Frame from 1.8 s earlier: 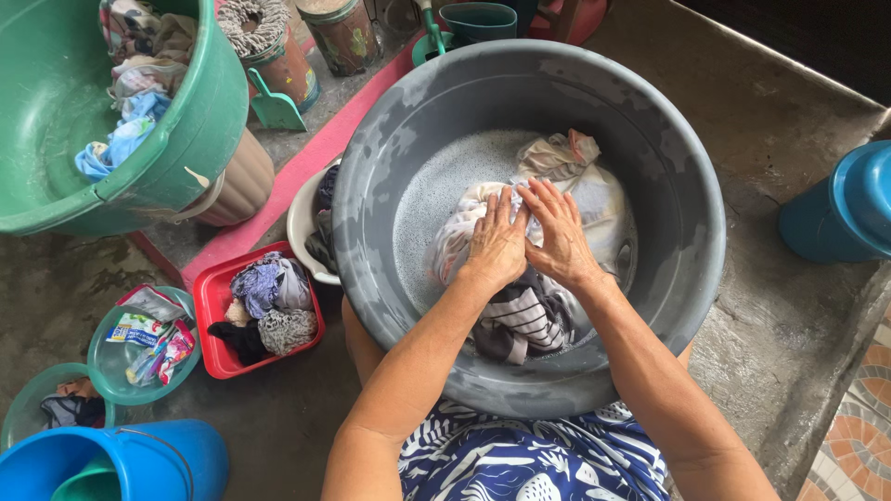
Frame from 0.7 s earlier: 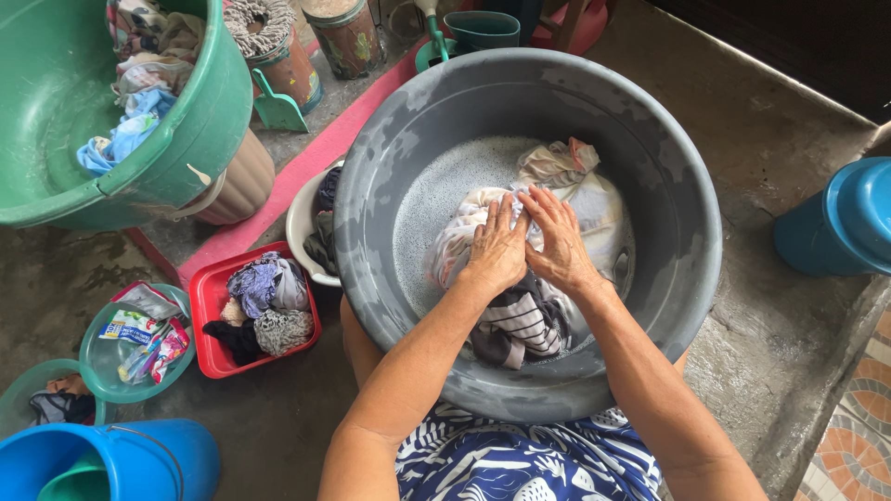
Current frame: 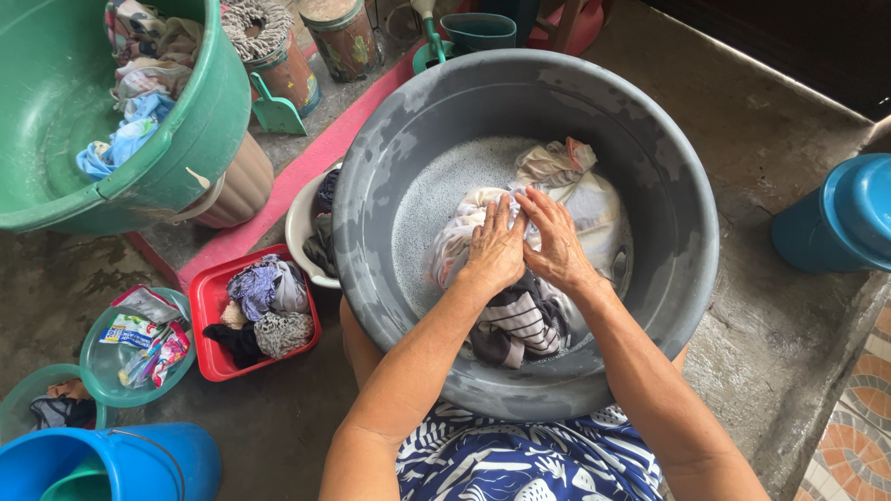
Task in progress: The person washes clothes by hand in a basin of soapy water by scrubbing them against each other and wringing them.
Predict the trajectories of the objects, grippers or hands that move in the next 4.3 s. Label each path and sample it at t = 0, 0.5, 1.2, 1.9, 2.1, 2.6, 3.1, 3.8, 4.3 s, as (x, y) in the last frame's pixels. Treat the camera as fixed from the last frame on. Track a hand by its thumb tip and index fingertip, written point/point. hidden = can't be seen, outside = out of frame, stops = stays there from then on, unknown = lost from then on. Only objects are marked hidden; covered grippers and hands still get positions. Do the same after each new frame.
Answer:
white garment with pink print: (575, 191) (575, 191) (554, 204) (531, 222) (543, 220) (558, 216) (513, 212) (550, 226) (550, 196)
left hand: (517, 256)/(522, 202) (510, 233)/(498, 187) (571, 230)/(561, 214) (519, 210)/(500, 192) (565, 214)/(549, 200) (585, 199)/(575, 191) (476, 177)/(447, 158) (573, 178)/(555, 194) (517, 198)/(529, 173)
right hand: (518, 243)/(518, 195) (524, 223)/(532, 189) (555, 201)/(537, 206) (557, 198)/(558, 199) (570, 197)/(545, 200) (564, 188)/(547, 195) (545, 196)/(558, 186) (557, 203)/(541, 207) (588, 116)/(556, 127)

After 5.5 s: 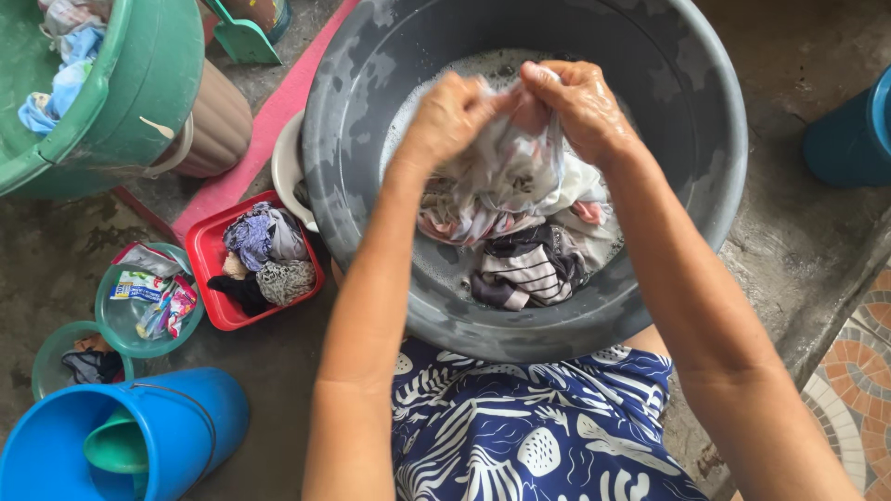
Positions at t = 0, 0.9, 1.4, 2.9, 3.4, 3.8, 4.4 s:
white garment with pink print: (512, 156) (527, 154) (516, 140) (540, 79) (519, 150) (513, 155) (520, 145)
left hand: (506, 90)/(491, 96) (547, 79)/(547, 93) (459, 88)/(451, 75) (499, 171)/(500, 153) (591, 126)/(582, 99) (561, 106)/(558, 105) (561, 67)/(542, 90)
right hand: (526, 70)/(519, 98) (533, 112)/(529, 112) (581, 88)/(612, 57) outside (559, 87)/(517, 98) (550, 91)/(516, 103) (546, 93)/(523, 110)

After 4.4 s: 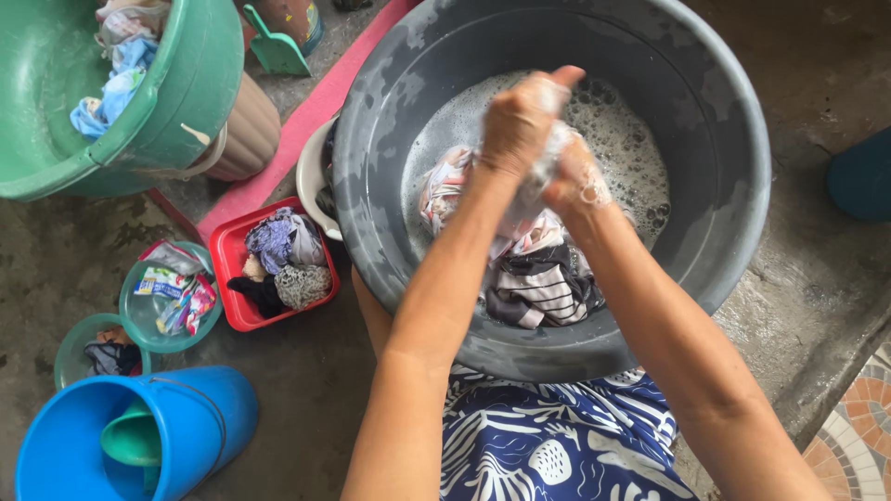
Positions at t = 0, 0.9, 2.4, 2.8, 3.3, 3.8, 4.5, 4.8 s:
white garment with pink print: (536, 160) (495, 123) (539, 190) (548, 187) (526, 189) (512, 166) (542, 185) (514, 185)
left hand: (579, 87)/(559, 108) (485, 101)/(489, 89) (582, 165)/(580, 150) (595, 155)/(594, 145) (513, 156)/(524, 111) (498, 138)/(489, 98) (573, 126)/(557, 128) (508, 140)/(504, 123)
right hand: (563, 110)/(540, 126) (580, 122)/(556, 115) (552, 125)/(536, 126) (554, 132)/(543, 131) (555, 147)/(523, 147) (583, 107)/(540, 124) (570, 118)/(555, 131) (547, 192)/(528, 153)

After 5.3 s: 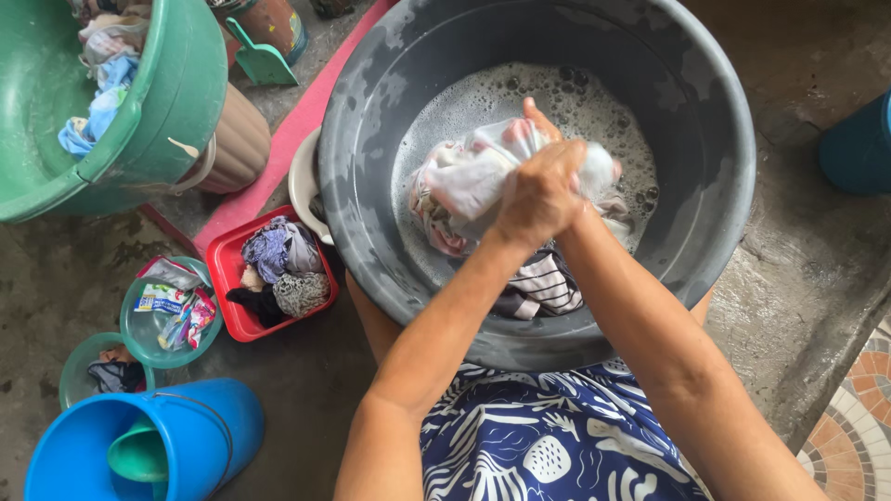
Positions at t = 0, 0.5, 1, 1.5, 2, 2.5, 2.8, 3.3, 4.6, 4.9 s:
white garment with pink print: (501, 174) (501, 160) (477, 144) (513, 183) (518, 171) (523, 162) (528, 163) (541, 167) (519, 150) (522, 168)
left hand: (571, 163)/(569, 149) (543, 119)/(539, 108) (432, 63)/(441, 76) (579, 168)/(560, 137) (523, 116)/(522, 93) (587, 92)/(579, 101) (549, 78)/(554, 61) (491, 175)/(496, 157) (597, 167)/(583, 156) (555, 100)/(549, 113)
right hand: (545, 117)/(518, 123) (539, 115)/(519, 120) (551, 175)/(548, 170) (545, 130)/(531, 135) (535, 154)/(526, 156) (561, 131)/(540, 129) (562, 128)/(534, 134) (628, 90)/(573, 111) (541, 119)/(523, 123) (541, 126)/(531, 126)

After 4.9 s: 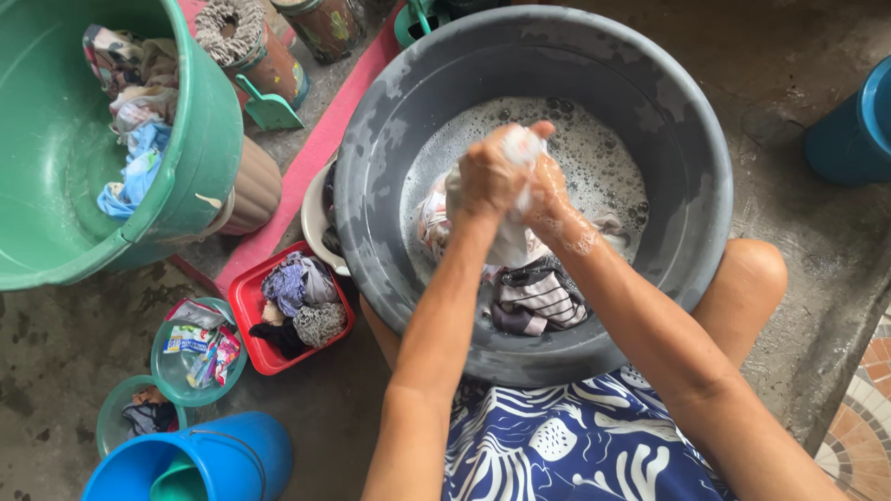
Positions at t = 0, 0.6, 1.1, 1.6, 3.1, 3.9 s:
white garment with pink print: (508, 192) (496, 188) (513, 192) (499, 195) (447, 172) (497, 193)
left hand: (528, 131)/(526, 142) (466, 144)/(471, 143) (558, 153)/(551, 160) (502, 133)/(480, 125) (314, 121)/(346, 88) (487, 130)/(486, 121)
right hand: (523, 151)/(514, 152) (528, 174)/(511, 157) (508, 146)/(505, 148) (513, 121)/(504, 157) (544, 139)/(530, 155) (506, 155)/(496, 169)

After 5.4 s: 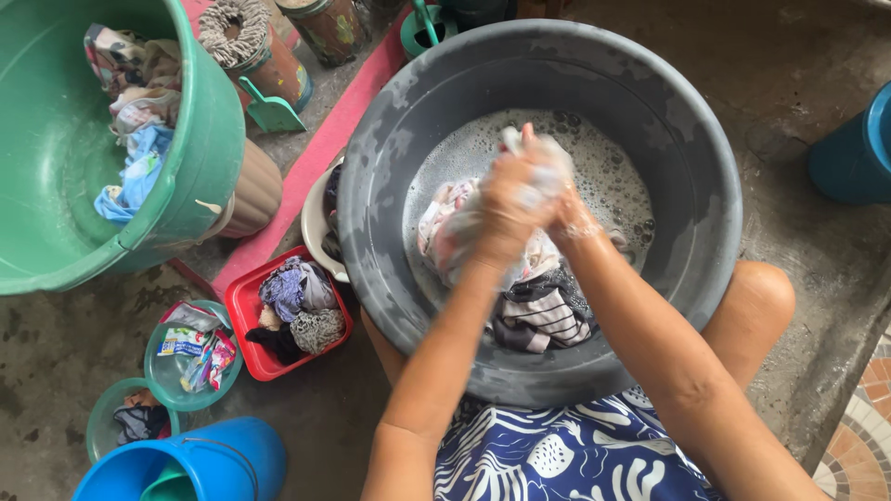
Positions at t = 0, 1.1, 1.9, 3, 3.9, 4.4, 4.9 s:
white garment with pink print: (508, 192) (473, 187) (519, 174) (529, 185) (534, 150) (552, 177) (545, 173)
left hand: (522, 168)/(510, 164) (447, 123)/(449, 120) (561, 98)/(559, 106) (585, 175)/(578, 169) (548, 180)/(528, 165) (568, 140)/(582, 139) (532, 161)/(522, 158)
right hand: (535, 136)/(517, 142) (512, 202)/(502, 191) (520, 137)/(502, 138) (546, 135)/(536, 148) (547, 136)/(521, 147) (561, 145)/(552, 148) (592, 128)/(553, 150)

